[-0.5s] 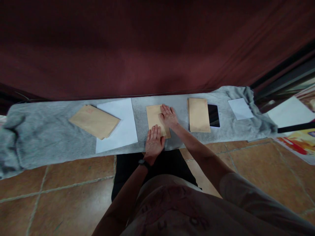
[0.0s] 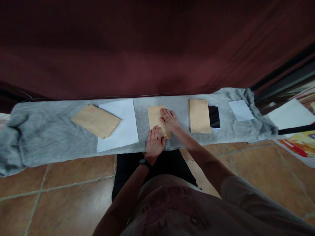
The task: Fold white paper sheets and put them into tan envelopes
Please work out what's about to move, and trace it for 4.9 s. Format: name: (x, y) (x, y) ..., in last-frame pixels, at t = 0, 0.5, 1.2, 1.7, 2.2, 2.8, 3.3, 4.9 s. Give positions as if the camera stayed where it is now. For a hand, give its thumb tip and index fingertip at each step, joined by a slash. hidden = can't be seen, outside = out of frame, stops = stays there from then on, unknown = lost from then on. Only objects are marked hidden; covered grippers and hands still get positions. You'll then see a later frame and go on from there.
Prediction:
left hand: (164, 138)/(161, 128) (164, 138)/(161, 128) (162, 139)/(161, 128) (159, 141)/(155, 130) (175, 138)/(170, 129) (162, 133)/(156, 124) (171, 121)/(166, 113) (156, 135)/(156, 131)
right hand: (161, 119)/(161, 111) (163, 132)/(161, 123) (167, 146)/(164, 137) (169, 146)/(167, 136) stops

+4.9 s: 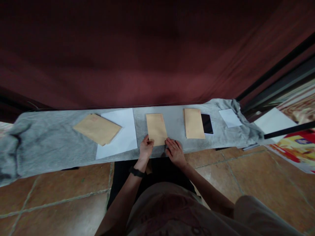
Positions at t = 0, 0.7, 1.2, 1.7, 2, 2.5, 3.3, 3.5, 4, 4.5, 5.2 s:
tan envelope: (157, 129) (171, 132) (193, 120) (195, 123) stops
white paper sheet: (120, 134) (120, 134) (120, 134) (120, 134) (120, 134) (120, 136) (158, 131) (161, 132) stops
left hand: (155, 141)/(154, 137) (164, 145)/(163, 138) (160, 148)/(164, 143) (160, 148)/(163, 144) (145, 144)/(141, 137) (136, 146)/(135, 141) (171, 150)/(171, 147) (165, 147)/(163, 140) (161, 142)/(160, 133) (154, 126)/(151, 119) (152, 127)/(147, 119)

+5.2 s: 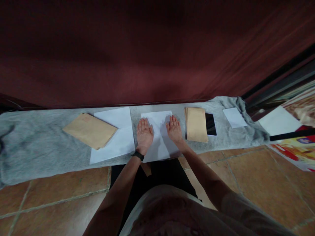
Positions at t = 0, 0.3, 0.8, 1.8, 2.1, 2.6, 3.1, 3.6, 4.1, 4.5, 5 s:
white paper sheet: (159, 134) (160, 134) (159, 135) (160, 129) (159, 130) (160, 130) (160, 130) (160, 127) stops
left hand: (151, 128)/(146, 120) (160, 146)/(159, 135) (162, 158)/(164, 147) (166, 151)/(164, 139) (165, 154)/(161, 140) (159, 153)/(153, 140) (159, 146)/(157, 135) (159, 140)/(155, 131) (158, 137)/(155, 127) (159, 135)/(156, 126) (156, 128)/(153, 120)
right hand: (167, 125)/(170, 118) (160, 144)/(160, 135) (167, 144)/(168, 134) (164, 144)/(164, 134) (167, 144)/(168, 134) (171, 147)/(173, 136) (170, 146)/(170, 136) (167, 142)/(169, 133) (165, 138)/(167, 129) (164, 135)/(166, 126) (163, 127)/(164, 120)

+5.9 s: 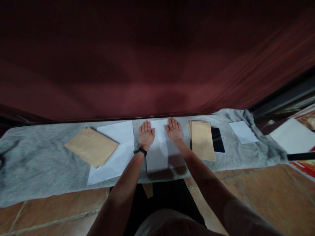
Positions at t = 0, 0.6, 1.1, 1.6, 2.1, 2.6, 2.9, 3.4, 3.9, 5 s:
white paper sheet: (162, 144) (163, 144) (163, 144) (163, 144) (160, 157) (157, 148) stops
left hand: (153, 129)/(149, 123) (159, 163)/(158, 152) (157, 174)/(160, 163) (151, 172)/(157, 167) (144, 183)/(147, 178) (144, 161)/(143, 158) (144, 158)/(143, 156) (144, 156)/(139, 146) (149, 157)/(148, 147) (155, 157)/(147, 148)
right hand: (166, 126)/(169, 120) (169, 150)/(170, 140) (171, 166)/(171, 155) (174, 174)/(171, 163) (185, 170)/(180, 168) (179, 153)/(176, 151) (177, 152)/(175, 151) (177, 150)/(177, 144) (173, 150)/(172, 144) (170, 156)/(174, 145)

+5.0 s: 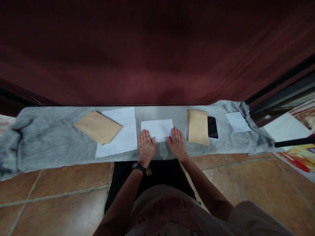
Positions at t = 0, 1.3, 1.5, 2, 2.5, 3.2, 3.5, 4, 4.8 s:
right hand: (167, 138)/(172, 129) (164, 126)/(168, 119) (167, 126)/(171, 120) (161, 135)/(161, 128) (165, 137)/(168, 128) (171, 138)/(173, 130) (164, 142)/(163, 134) (169, 143)/(172, 133) (160, 129)/(160, 122)

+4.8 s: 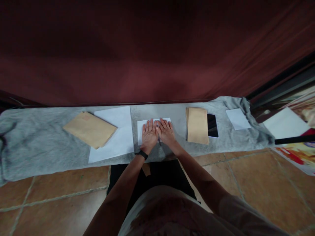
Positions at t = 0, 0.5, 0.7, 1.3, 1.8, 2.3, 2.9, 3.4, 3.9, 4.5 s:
left hand: (156, 130)/(156, 122) (152, 129)/(145, 121) (152, 131)/(146, 123) (165, 151)/(165, 141) (165, 154)/(163, 147) (159, 151)/(156, 140) (156, 150)/(156, 139) (156, 150)/(156, 139) (157, 151)/(156, 140) (154, 143)/(152, 134)
right hand: (158, 129)/(158, 122) (161, 126)/(165, 118) (163, 127)/(167, 119) (166, 132)/(166, 124) (152, 143)/(148, 138) (160, 136)/(158, 128) (164, 139)/(162, 131) stops

